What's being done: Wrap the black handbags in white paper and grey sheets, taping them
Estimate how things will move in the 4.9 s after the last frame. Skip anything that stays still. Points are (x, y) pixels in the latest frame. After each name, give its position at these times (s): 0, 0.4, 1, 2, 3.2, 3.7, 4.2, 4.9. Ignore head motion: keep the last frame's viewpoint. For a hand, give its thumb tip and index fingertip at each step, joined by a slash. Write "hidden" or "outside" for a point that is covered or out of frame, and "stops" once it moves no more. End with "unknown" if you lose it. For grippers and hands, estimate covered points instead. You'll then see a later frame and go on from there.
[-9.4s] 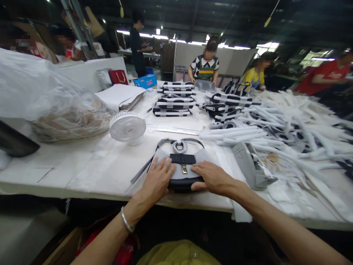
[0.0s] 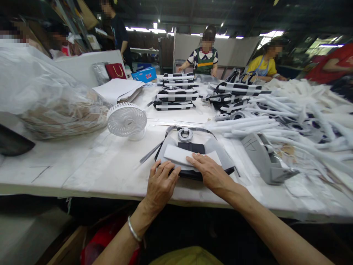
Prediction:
black handbag with grey sheet: (191, 156) (193, 155) (195, 158) (192, 157) (185, 157) (201, 149) (188, 153) (194, 157)
white rectangular foam pad: (192, 158) (192, 158) (194, 158) (191, 161) (184, 161) (195, 155) (187, 157) (191, 160)
left hand: (176, 174)/(180, 169) (170, 171)/(176, 165) (187, 174)/(191, 161) (186, 174)/(195, 162) (187, 175)/(200, 165) unknown
right hand: (205, 167)/(187, 158) (190, 176)/(186, 161) (188, 176)/(187, 161) (221, 180)/(208, 158) (195, 161)/(194, 147) (197, 159)/(193, 151) (195, 160)/(194, 147) (201, 172)/(195, 161)

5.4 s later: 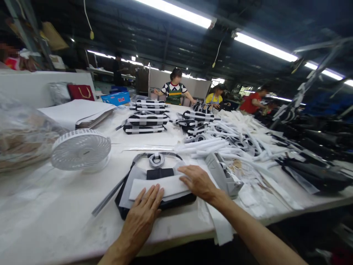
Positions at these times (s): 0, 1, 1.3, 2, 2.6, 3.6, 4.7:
white rectangular foam pad: (160, 187) (158, 186) (159, 187) (162, 185) (161, 189) (162, 188) (165, 180)
white foam tube: hidden hidden (214, 166) (165, 211) hidden hidden hidden
left hand: (154, 205)/(164, 191) (153, 204)/(163, 191) (157, 205)/(164, 190) (161, 209)/(165, 189) (157, 208)/(164, 193) (159, 206)/(165, 193) (155, 196)/(165, 186)
right hand: (182, 178)/(178, 171) (196, 144)/(196, 140) (225, 136)/(230, 138) (185, 199)/(188, 202) (179, 218)/(175, 204) (169, 211)/(168, 194) (172, 198)/(169, 180)

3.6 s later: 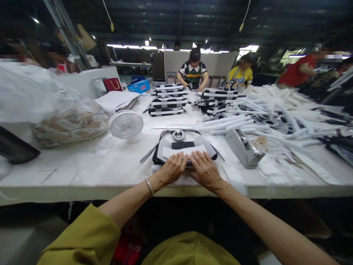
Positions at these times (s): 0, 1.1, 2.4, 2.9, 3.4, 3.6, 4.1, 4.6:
black handbag with grey sheet: (184, 150) (183, 148) (171, 150) (169, 143) (165, 138) (164, 136) (172, 135) (180, 150)
white rectangular foam pad: (184, 152) (187, 146) (168, 150) (150, 142) hidden hidden hidden (179, 152)
white foam tube: hidden hidden (166, 166) (168, 156) (162, 151) (159, 149) (172, 146) (181, 173)
thin white paper strip: hidden hidden hidden (225, 165) (200, 133) (204, 148) (202, 167) (192, 177)
left hand: (183, 164)/(187, 156) (179, 156)/(187, 150) (161, 160)/(172, 153) (155, 153)/(158, 143) unknown
right hand: (191, 168)/(189, 157) (193, 160)/(190, 146) (212, 153)/(207, 140) (209, 141)/(209, 138) (198, 132)/(200, 134) (195, 142)/(197, 146) (195, 162)/(200, 166) unknown

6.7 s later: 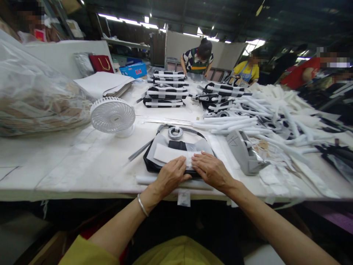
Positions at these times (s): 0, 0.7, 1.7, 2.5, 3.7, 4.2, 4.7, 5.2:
white foam tube: (175, 183) (180, 184) (179, 175) (178, 167) stops
thin white paper strip: (188, 166) (188, 169) (187, 173) (192, 173) (195, 178) (193, 178) (194, 176) (199, 161)
left hand: (192, 175)/(188, 165) (189, 174)/(194, 164) (187, 170)/(194, 162) (184, 165)/(194, 161) (182, 167)/(197, 162) (185, 168)/(198, 164) (185, 169)/(196, 166) (188, 171)/(197, 166)
right hand: (195, 166)/(189, 164) (200, 197)/(194, 193) (199, 173)/(198, 164) (182, 190)/(178, 190) unknown

